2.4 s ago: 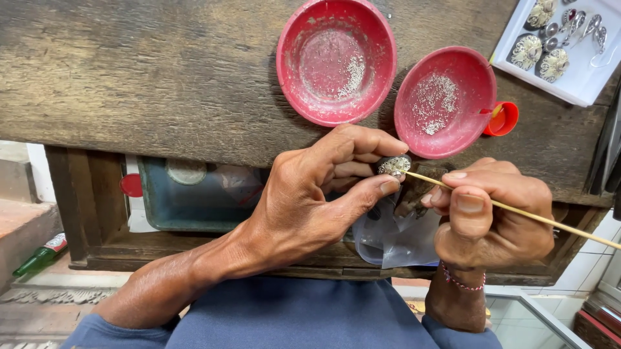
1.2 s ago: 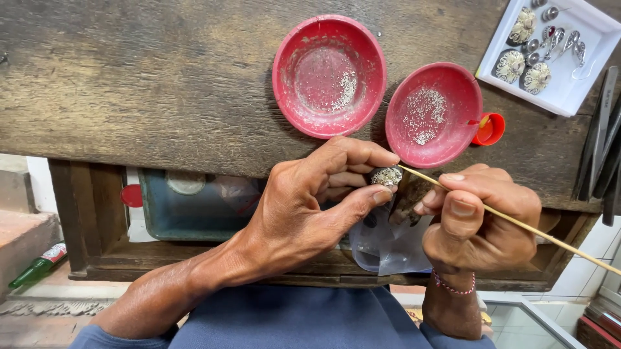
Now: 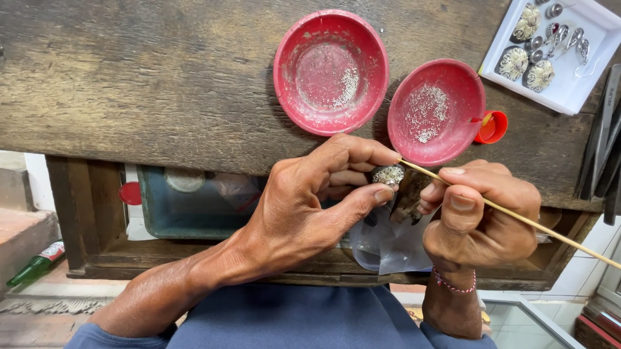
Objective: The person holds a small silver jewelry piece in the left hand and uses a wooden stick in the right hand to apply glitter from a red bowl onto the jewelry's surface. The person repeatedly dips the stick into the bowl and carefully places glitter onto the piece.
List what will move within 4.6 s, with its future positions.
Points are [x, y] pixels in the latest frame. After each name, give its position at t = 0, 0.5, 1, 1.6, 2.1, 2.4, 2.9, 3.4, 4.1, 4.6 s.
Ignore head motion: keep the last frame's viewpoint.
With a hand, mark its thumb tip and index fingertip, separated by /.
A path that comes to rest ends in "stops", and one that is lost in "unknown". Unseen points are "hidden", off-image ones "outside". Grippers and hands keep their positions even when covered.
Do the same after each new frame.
thin wooden stick: [510, 213] [511, 213] [510, 206] [509, 206] [510, 206] [509, 205] [507, 209] [500, 211] stops
right hand: [465, 185]/[447, 173] [465, 186]/[447, 175] [469, 181]/[453, 173] [468, 177]/[448, 171] [467, 178]/[448, 173] [465, 179]/[447, 173] [473, 195]/[459, 178] [461, 192]/[453, 181] [454, 190]/[445, 181] [456, 191]/[446, 182]

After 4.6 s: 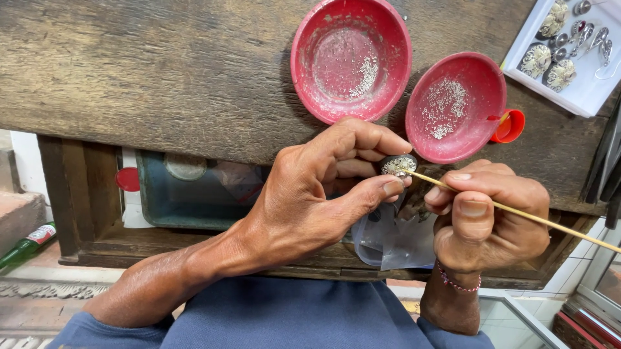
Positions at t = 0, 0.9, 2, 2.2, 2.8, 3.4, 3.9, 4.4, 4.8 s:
thin wooden stick: [513, 210] [514, 213] [511, 213] [516, 215] [613, 196] [612, 191] [610, 189] [597, 203] [527, 218]
right hand: [473, 191]/[460, 180] [476, 193]/[469, 183] [476, 193]/[467, 185] [482, 195]/[472, 186] [586, 157]/[562, 155] [572, 142]/[554, 142] [578, 145]/[560, 142] [592, 179]/[561, 171] [501, 196]/[481, 183]

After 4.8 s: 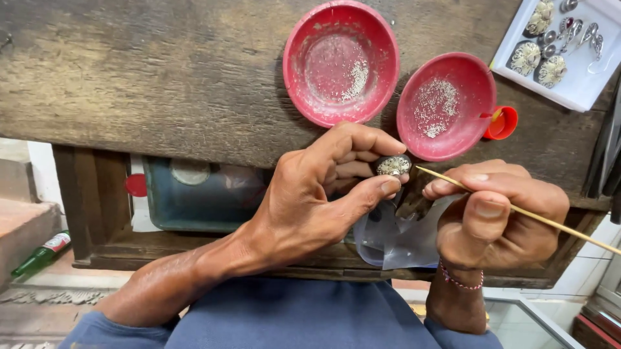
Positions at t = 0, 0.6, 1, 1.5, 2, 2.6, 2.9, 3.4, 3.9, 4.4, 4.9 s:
thin wooden stick: [519, 210] [513, 224] [511, 225] [510, 229] [510, 230] [504, 226] [502, 221] [499, 221] [497, 217] [497, 211] [509, 215]
right hand: [491, 189]/[474, 178] [473, 194]/[467, 184] [471, 195]/[466, 187] [470, 201]/[462, 189] [467, 201]/[455, 190] [467, 201]/[454, 189] [469, 199]/[458, 189] [463, 200]/[450, 188] [462, 195]/[450, 186] [464, 189]/[447, 189] [474, 193]/[465, 182]

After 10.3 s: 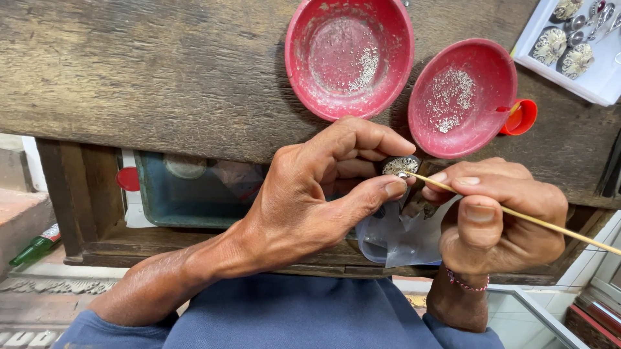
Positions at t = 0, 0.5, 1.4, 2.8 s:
thin wooden stick: [515, 213] [514, 213] [579, 206] outside
right hand: [479, 193]/[468, 182] [479, 193]/[466, 181] [560, 185]/[546, 170] [588, 132]/[570, 137]

